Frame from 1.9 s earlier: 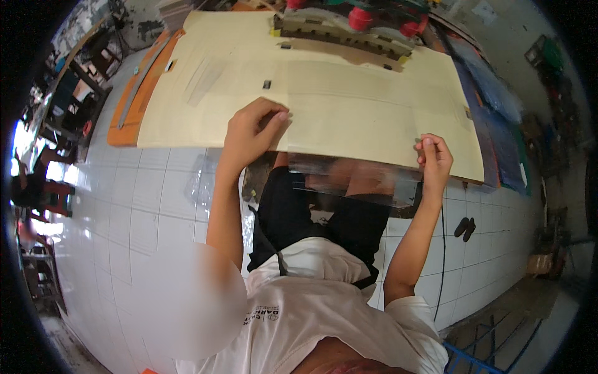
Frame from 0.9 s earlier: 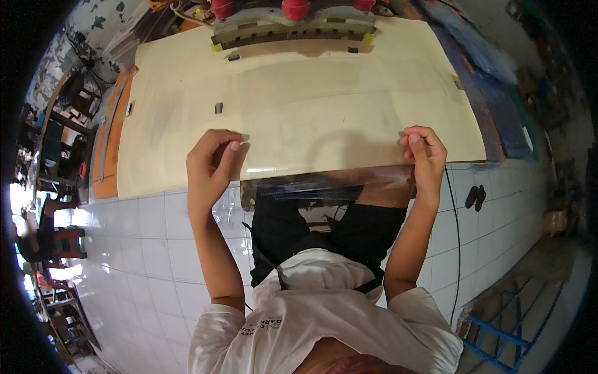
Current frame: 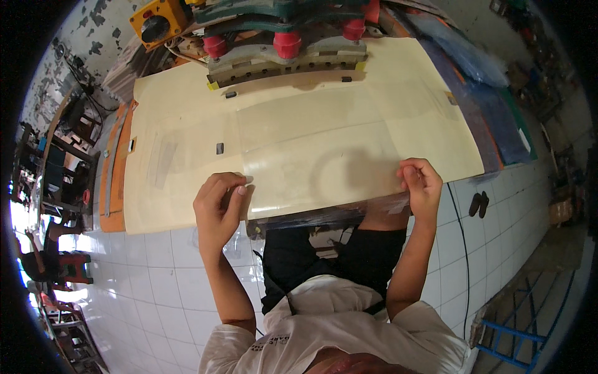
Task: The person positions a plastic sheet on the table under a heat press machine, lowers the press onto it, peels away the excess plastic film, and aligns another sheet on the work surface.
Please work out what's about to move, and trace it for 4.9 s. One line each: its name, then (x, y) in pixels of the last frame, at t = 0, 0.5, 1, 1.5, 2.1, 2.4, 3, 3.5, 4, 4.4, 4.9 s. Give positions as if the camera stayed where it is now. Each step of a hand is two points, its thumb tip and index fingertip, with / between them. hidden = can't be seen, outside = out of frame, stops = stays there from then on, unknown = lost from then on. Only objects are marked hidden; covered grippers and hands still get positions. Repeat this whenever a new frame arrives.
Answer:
clear plastic sheet: (321, 161) (320, 158) (335, 153) (335, 149) (318, 150) (316, 150) (304, 155) (307, 152) (310, 149) (321, 145) (325, 160)
left hand: (240, 187)/(241, 182) (239, 185)/(241, 181) (232, 183)/(236, 180) (234, 187)/(240, 182) (239, 194)/(241, 184) (242, 195)/(243, 186) (246, 193)/(245, 184) (246, 193)/(247, 186) (247, 194)/(246, 186) (254, 196)/(255, 186) (402, 134)/(415, 110)
right hand: (406, 164)/(401, 164) (404, 165)/(398, 164) (424, 151)/(414, 151) (436, 152)/(428, 146) (449, 158)/(440, 151) (450, 158)/(441, 151) (448, 155)/(442, 143) (457, 142)/(453, 129) (477, 119)/(471, 108) (482, 167)/(466, 168) (460, 201)/(440, 208)

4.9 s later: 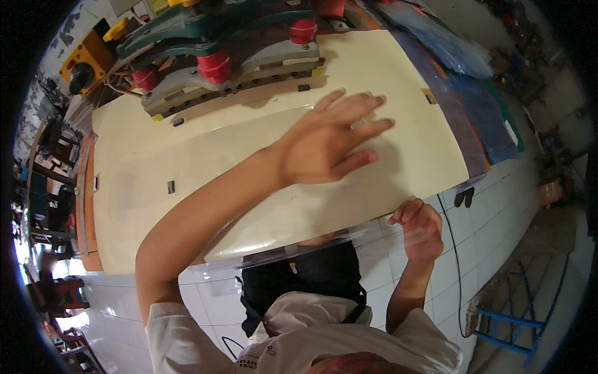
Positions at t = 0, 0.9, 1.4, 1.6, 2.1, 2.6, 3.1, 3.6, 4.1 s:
clear plastic sheet: (280, 192) (282, 175) (276, 176) (272, 176) (272, 177) (272, 175) (282, 178) stops
left hand: (368, 154)/(384, 123) (365, 174)/(370, 141) (369, 170)/(372, 140) (368, 170)/(369, 141) (370, 173)/(367, 147) (355, 148)/(364, 126) (321, 119)/(329, 91) (323, 109)/(325, 97) (321, 109)/(326, 104)
right hand: (439, 225)/(417, 230) (415, 232)/(430, 216) (414, 232)/(425, 216) (411, 229)/(423, 212) (412, 222)/(421, 205) (438, 208)/(441, 192) (481, 163)/(476, 128) (492, 157)/(476, 117) (500, 169)/(481, 125)

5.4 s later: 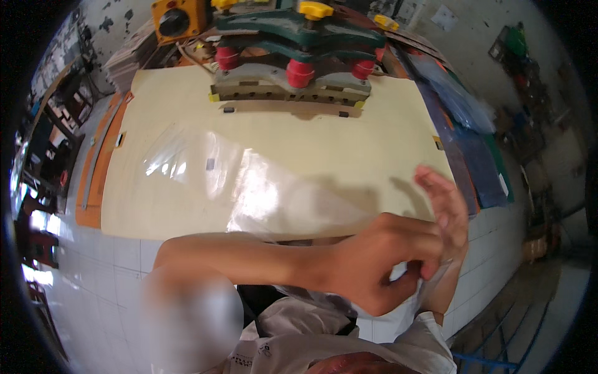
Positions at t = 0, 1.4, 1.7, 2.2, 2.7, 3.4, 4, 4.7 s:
clear plastic sheet: (276, 198) (391, 226) (376, 197) (373, 193) (351, 189) (305, 175) (290, 177) (281, 176)
left hand: (403, 276)/(414, 275) (369, 175)/(377, 138) (330, 133)/(331, 117) (359, 144)/(354, 111) (332, 111)/(318, 108) (229, 92)/(221, 101) (228, 123)/(220, 127) (221, 123)/(216, 129)
right hand: (438, 189)/(440, 162) (457, 144)/(457, 150) (440, 136)/(440, 146) (444, 140)/(442, 147) (419, 167)/(427, 163) (406, 134)/(405, 139) (361, 130)/(369, 132) (362, 129)/(369, 130)

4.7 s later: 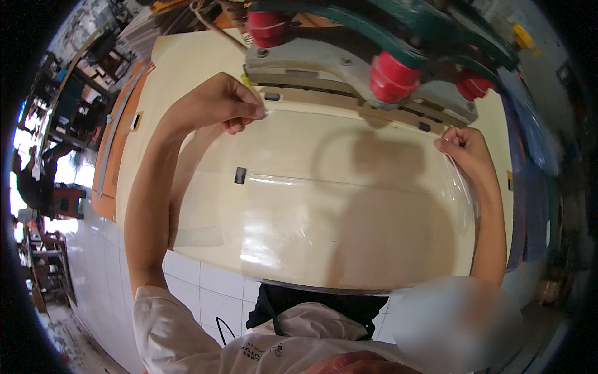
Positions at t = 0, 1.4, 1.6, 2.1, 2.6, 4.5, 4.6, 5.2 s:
left hand: (261, 113)/(254, 120) (241, 98)/(234, 92) (237, 97)/(235, 91) (240, 101)/(235, 94) (238, 101)/(230, 95) (236, 98)/(226, 94) stops

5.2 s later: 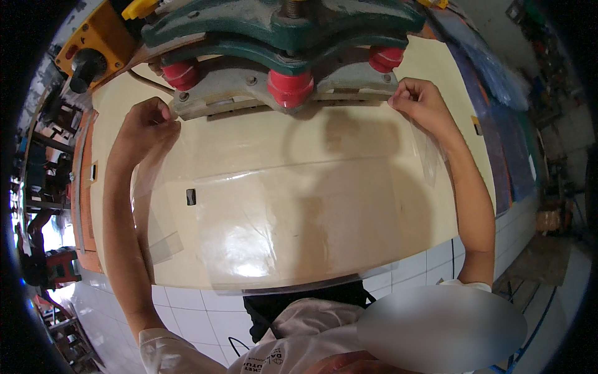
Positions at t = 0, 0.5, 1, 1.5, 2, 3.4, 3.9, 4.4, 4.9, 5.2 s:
clear plastic sheet: (294, 183) (282, 186) (283, 184) (283, 183) (282, 183) (284, 180) (282, 180) (288, 176) stops
left hand: (173, 123)/(162, 122) (178, 125)/(167, 124) (179, 126)/(168, 125) (180, 124)/(166, 122) (180, 122)/(165, 122) (178, 123)/(168, 123) (178, 124)/(169, 123) (146, 94)/(146, 100) (100, 103)/(103, 111) (97, 104)/(99, 111)
right hand: (392, 102)/(393, 101) (393, 101)/(401, 103) (393, 100)/(400, 102) (393, 100)/(400, 103) (394, 101)/(403, 103) (394, 100)/(403, 102) (394, 97)/(397, 99) (412, 79)/(410, 80) (461, 77)/(459, 78) (462, 76)/(461, 78)

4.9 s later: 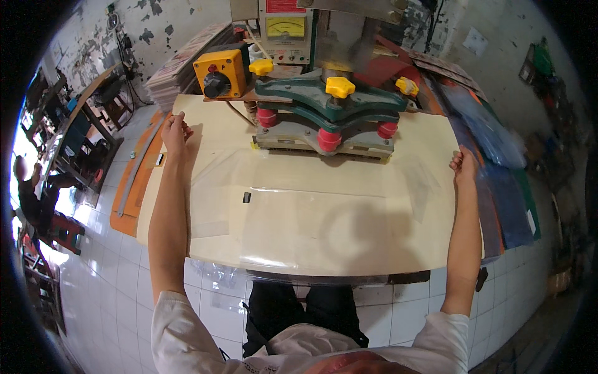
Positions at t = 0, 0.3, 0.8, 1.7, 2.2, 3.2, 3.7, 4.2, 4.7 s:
left hand: (181, 111)/(181, 118) (178, 111)/(178, 117) (114, 144)/(120, 151) (155, 211)/(158, 215) (161, 209)/(164, 214) (163, 210)/(167, 214) stops
right hand: (459, 145)/(458, 146) (459, 143)/(459, 145) (506, 173)/(503, 171) (459, 228)/(455, 229) (460, 228)/(457, 229) (461, 227)/(456, 229) (460, 228)/(456, 228) (460, 226)/(456, 226) (444, 219)/(445, 211)

